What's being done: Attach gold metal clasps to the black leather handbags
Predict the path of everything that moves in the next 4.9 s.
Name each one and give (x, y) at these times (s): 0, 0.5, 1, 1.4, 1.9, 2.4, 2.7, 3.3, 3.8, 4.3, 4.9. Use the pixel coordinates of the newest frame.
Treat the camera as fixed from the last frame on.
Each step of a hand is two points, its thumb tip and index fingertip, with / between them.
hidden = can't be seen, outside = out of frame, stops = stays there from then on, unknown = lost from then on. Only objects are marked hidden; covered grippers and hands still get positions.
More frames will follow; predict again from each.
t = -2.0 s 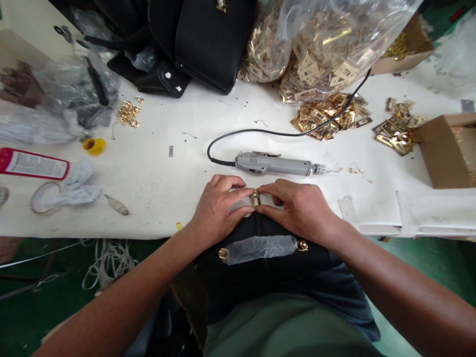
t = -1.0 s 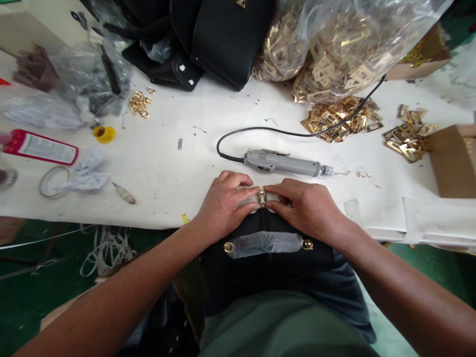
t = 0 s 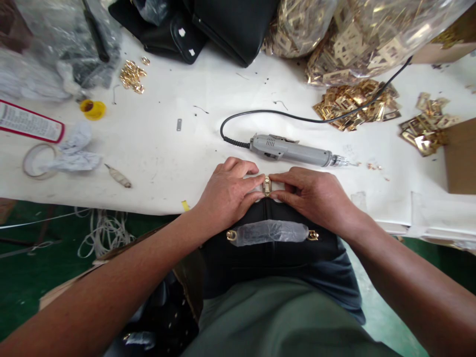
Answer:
black leather handbag with plastic-wrapped handle: (271, 243) (270, 247) (268, 255) stops
grey corded electric screwdriver: (293, 152) (293, 152) (293, 152) (293, 152) (287, 139) (375, 112) (353, 127) (344, 133) (340, 134) (340, 130) (340, 125)
left hand: (263, 194)/(265, 180) (264, 195)/(267, 180) (267, 204)/(272, 200) (256, 210)/(268, 201) (253, 209)/(269, 199) (257, 206)/(270, 194) stops
right hand: (276, 193)/(267, 179) (276, 192)/(266, 180) (275, 194)/(266, 180) (277, 193)/(267, 181) (290, 151)/(284, 137) (280, 134)/(290, 147) (269, 146)/(280, 161) (263, 153)/(275, 160) (261, 154)/(273, 164) unknown

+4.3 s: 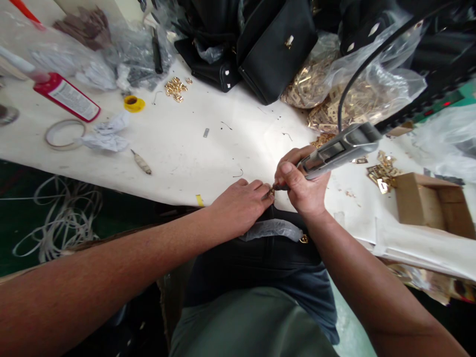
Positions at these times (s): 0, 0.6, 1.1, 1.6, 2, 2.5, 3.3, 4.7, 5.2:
black leather handbag with plastic-wrapped handle: (266, 246) (268, 247) (271, 241) (273, 240) (273, 244) (269, 261) (259, 262) (203, 208) (200, 212)
grey corded electric screwdriver: (334, 155) (334, 153) (300, 160) (290, 169) (292, 175) stops
gold metal clasp: (270, 192) (271, 193) (273, 194) (273, 192) (275, 193) (272, 198) (270, 195) (268, 178) (267, 182)
left hand: (265, 207)/(273, 200) (263, 207)/(274, 201) (271, 199)/(273, 191) (269, 199)/(274, 187) (265, 190)/(271, 176) (211, 236)/(205, 214) (221, 261)/(210, 230) (203, 115)/(194, 116) (121, 192)/(123, 171)

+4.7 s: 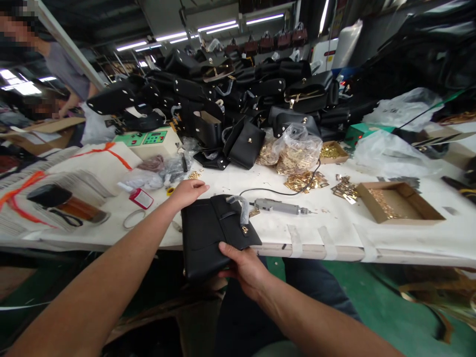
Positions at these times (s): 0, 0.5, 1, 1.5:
black leather handbag with plastic-wrapped handle: (216, 236) (214, 239) (213, 227) (215, 226)
left hand: (211, 187)/(207, 189) (177, 233)/(174, 227) (182, 235)/(189, 226) (171, 244)/(172, 237)
right hand: (221, 243)/(222, 241) (222, 248)/(222, 245) (218, 244)/(218, 242) (234, 271)/(231, 267)

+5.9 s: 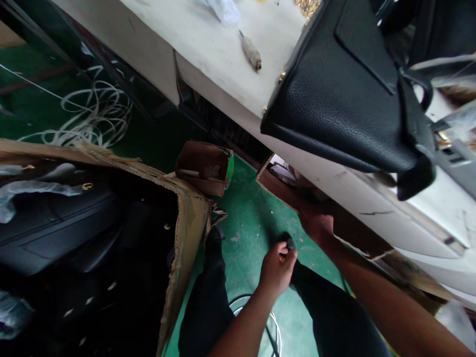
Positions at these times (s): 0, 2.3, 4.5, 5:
cardboard box with tape rolls: (320, 213) (304, 201) (302, 201) (306, 203)
left hand: (295, 250)/(290, 245) (275, 230)/(278, 229) stops
right hand: (298, 212)/(298, 206) (267, 196)/(267, 188) unknown

